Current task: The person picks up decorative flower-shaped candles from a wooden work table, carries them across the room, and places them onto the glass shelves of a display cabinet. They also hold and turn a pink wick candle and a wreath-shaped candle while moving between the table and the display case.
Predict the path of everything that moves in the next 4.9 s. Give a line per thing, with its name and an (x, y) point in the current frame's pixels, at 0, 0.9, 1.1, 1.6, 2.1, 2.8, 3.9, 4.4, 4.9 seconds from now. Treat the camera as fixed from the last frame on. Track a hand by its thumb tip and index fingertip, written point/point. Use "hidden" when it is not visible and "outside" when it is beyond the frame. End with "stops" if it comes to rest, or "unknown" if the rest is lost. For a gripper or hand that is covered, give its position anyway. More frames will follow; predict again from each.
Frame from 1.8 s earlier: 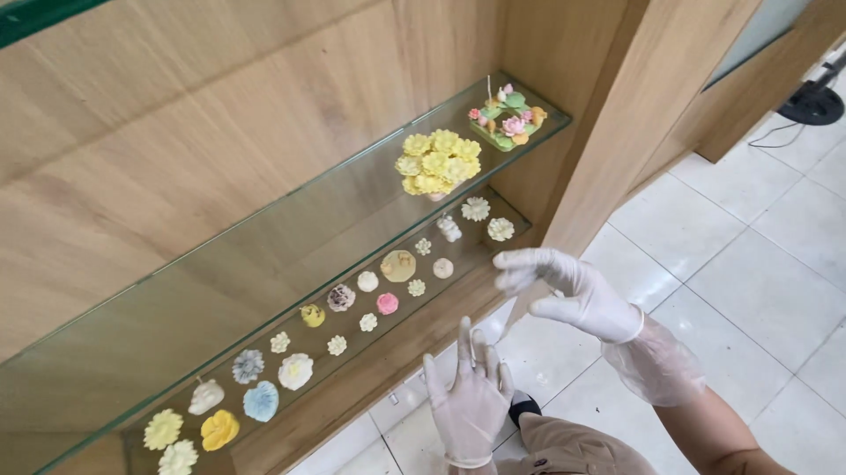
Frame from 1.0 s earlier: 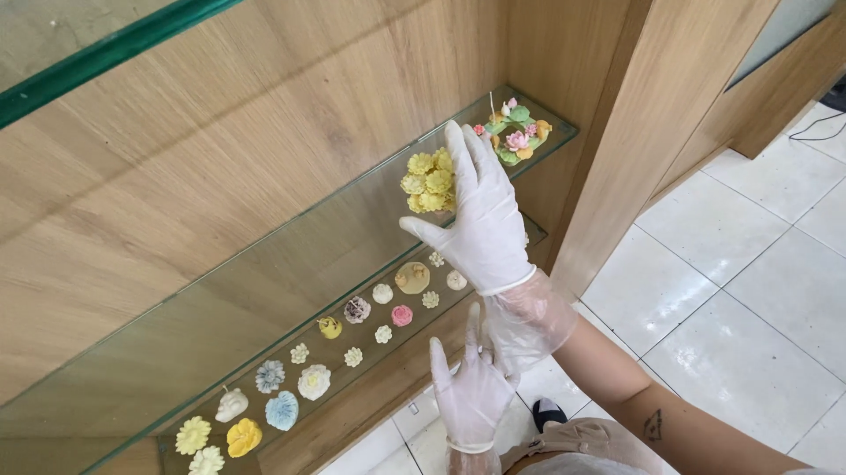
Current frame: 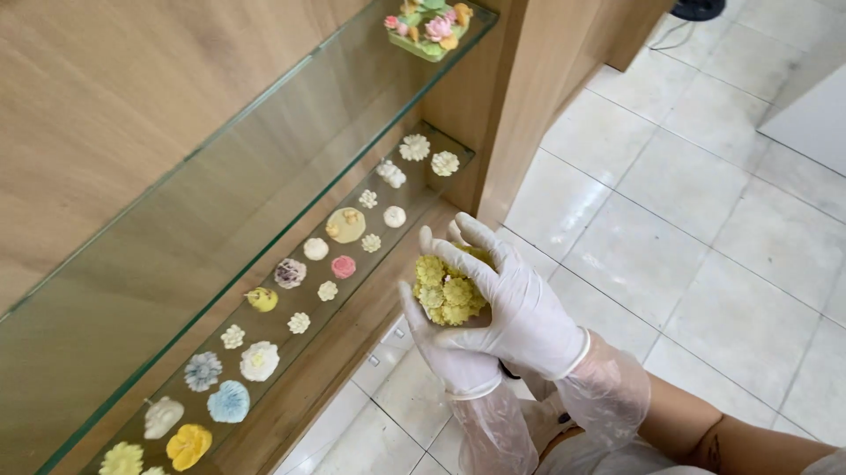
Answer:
yellow flower bouquet candle: (451, 286) outside outside outside outside outside outside outside outside
left hand: (401, 287)/(425, 234) outside outside outside outside outside outside outside outside
right hand: (444, 347)/(436, 246) outside outside outside outside outside outside outside outside

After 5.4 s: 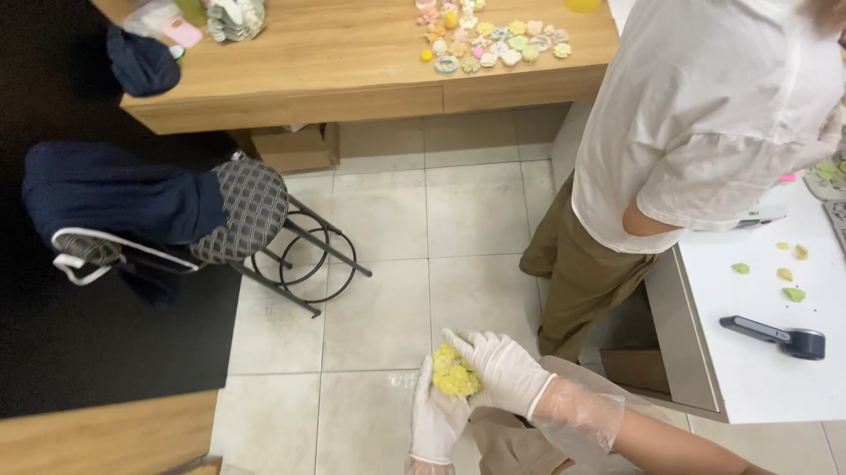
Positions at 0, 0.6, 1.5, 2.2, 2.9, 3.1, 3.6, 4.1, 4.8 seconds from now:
yellow flower bouquet candle: (456, 371) (399, 171) (433, 13) (447, 15) outside outside outside stops
small yellow wax flower: hidden hidden outside outside hidden hidden hidden hidden (531, 4)
left hand: (427, 360)/(457, 340) (374, 177)/(399, 169) (419, 2)/(444, 12) outside/(450, 16) outside outside (456, 1)/(464, 24) (442, 19)/(454, 37) (437, 29)/(451, 42)
right hand: (472, 399)/(448, 330) (404, 196)/(388, 140) outside outside outside outside/(487, 1) outside outside/(511, 0) outside

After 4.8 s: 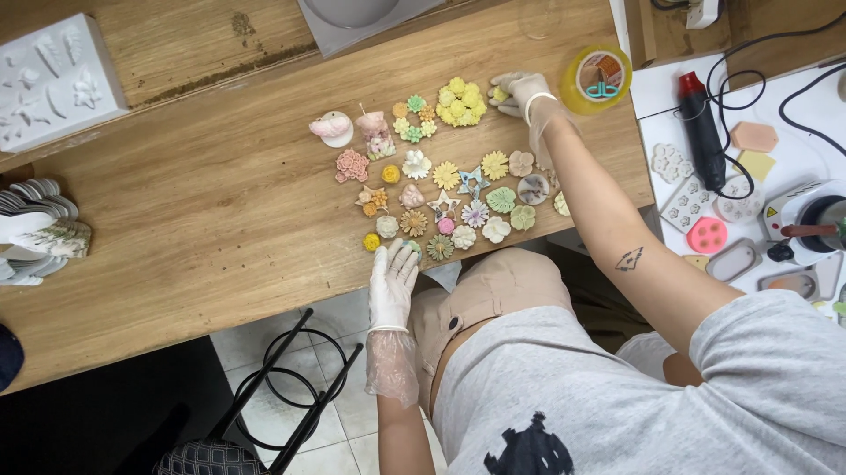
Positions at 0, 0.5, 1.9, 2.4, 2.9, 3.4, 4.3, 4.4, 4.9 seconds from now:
small yellow wax flower: (498, 94) (508, 109) outside outside outside outside outside outside outside
left hand: (377, 251)/(399, 240) (392, 248)/(412, 240) outside outside outside outside outside outside outside/(828, 429)
right hand: (499, 84)/(491, 80) (512, 93)/(503, 88) outside outside outside outside outside outside outside

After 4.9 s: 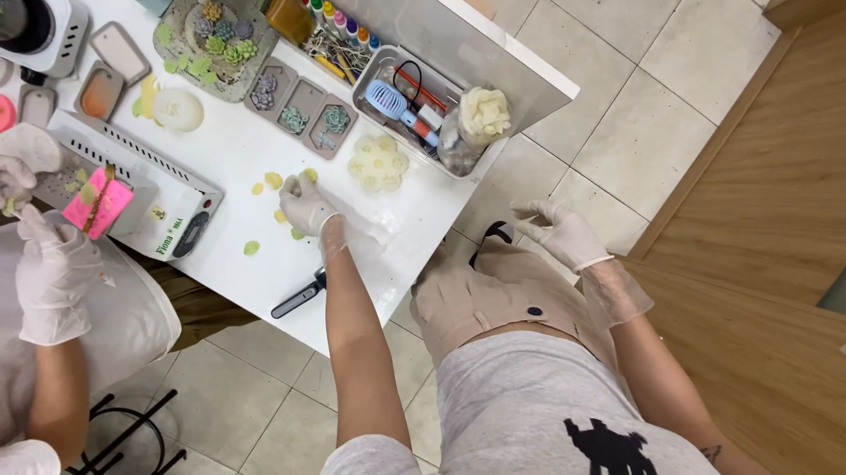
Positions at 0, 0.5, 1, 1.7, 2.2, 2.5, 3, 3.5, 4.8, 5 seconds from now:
small yellow wax flower: (308, 175) (343, 166) hidden hidden hidden hidden hidden hidden hidden hidden
left hand: (303, 174)/(296, 180) (533, 208)/(535, 186) (790, 36)/(797, 19) outside outside outside outside outside unknown
right hand: (518, 229)/(515, 212) (566, 205)/(562, 192) (721, 169)/(711, 169) outside outside outside outside outside outside outside

